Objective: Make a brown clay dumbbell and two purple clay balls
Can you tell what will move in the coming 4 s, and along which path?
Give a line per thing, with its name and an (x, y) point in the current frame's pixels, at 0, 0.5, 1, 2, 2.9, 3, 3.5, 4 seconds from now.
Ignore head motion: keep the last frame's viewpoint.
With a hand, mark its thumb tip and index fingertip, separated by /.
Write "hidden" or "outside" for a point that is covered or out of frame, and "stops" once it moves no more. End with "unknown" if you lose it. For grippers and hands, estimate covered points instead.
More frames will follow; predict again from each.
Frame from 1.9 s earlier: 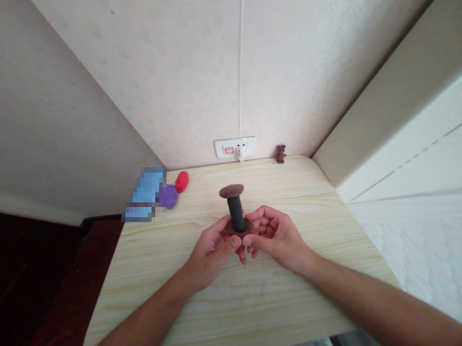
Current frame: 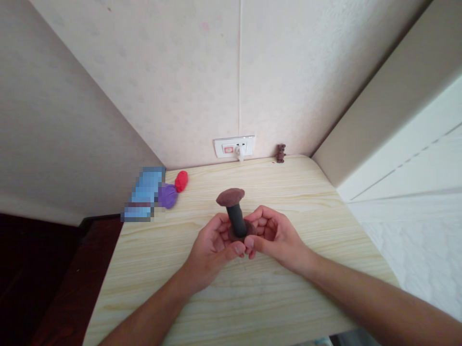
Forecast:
left hand: (246, 245)/(244, 225) (243, 239)/(245, 224) (245, 240)/(245, 222) (242, 240)/(245, 220) (245, 246)/(245, 220) (245, 245)/(245, 219) (243, 243)/(246, 220) (243, 240)/(252, 219)

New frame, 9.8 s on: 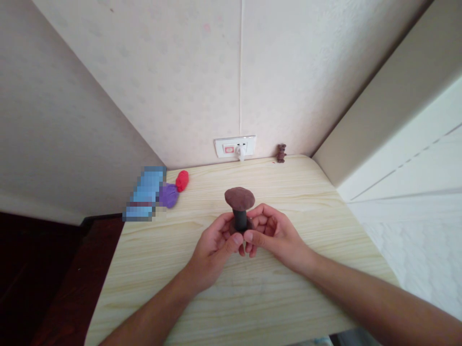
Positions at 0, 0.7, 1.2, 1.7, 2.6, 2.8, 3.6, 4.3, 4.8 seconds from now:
left hand: (243, 235)/(248, 220) (242, 237)/(249, 222) (244, 238)/(250, 218) (245, 236)/(251, 226) (248, 244)/(245, 220) (244, 235)/(247, 220) (239, 233)/(245, 214) (243, 234)/(246, 216) (244, 231)/(248, 215)
right hand: (245, 237)/(248, 221) (245, 239)/(252, 224) (246, 238)/(252, 225) (244, 239)/(252, 224) (243, 244)/(253, 223) (245, 242)/(253, 224) (244, 237)/(244, 219) (242, 247)/(248, 225) (242, 236)/(248, 224)

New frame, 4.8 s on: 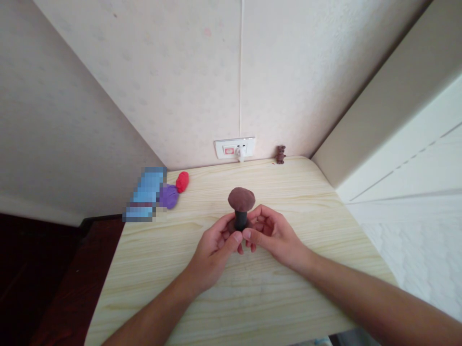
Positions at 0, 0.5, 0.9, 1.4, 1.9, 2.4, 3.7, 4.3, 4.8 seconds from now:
brown clay dumbbell with black handle: (241, 215) (240, 214) (240, 213) (240, 216) (238, 219) (236, 215) (235, 213) (234, 221) (232, 214)
left hand: (243, 232)/(248, 216) (243, 234)/(247, 216) (246, 236)/(249, 218) (244, 235)/(241, 218) (246, 234)/(243, 223) (242, 233)/(244, 222) (242, 235)/(247, 218) stops

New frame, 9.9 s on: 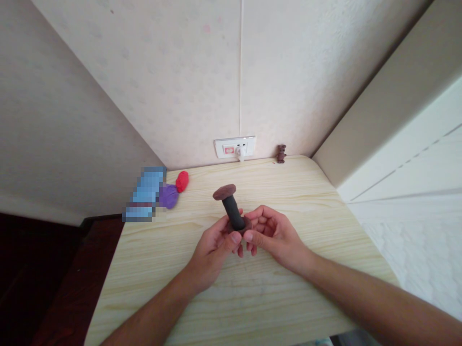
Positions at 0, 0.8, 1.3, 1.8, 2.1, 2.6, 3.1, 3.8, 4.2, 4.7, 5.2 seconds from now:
brown clay dumbbell with black handle: (232, 210) (233, 210) (229, 213) (228, 214) (234, 208) (236, 207) (240, 202) (241, 201) (237, 198) (233, 196) (233, 196)
left hand: (240, 233)/(247, 213) (239, 234)/(246, 217) (240, 236)/(243, 207) (242, 237)/(236, 203) (222, 243)/(224, 204) (208, 222)/(213, 196) (217, 220)/(221, 200) (215, 224)/(218, 201) (216, 226)/(215, 198) stops
right hand: (244, 238)/(249, 224) (246, 235)/(254, 226) (247, 233)/(245, 220) (245, 240)/(240, 220) (249, 231)/(249, 214) (249, 224)/(256, 209) (258, 211)/(263, 200) (265, 207)/(263, 191) (262, 210)/(255, 189) (255, 220)/(256, 184) unknown

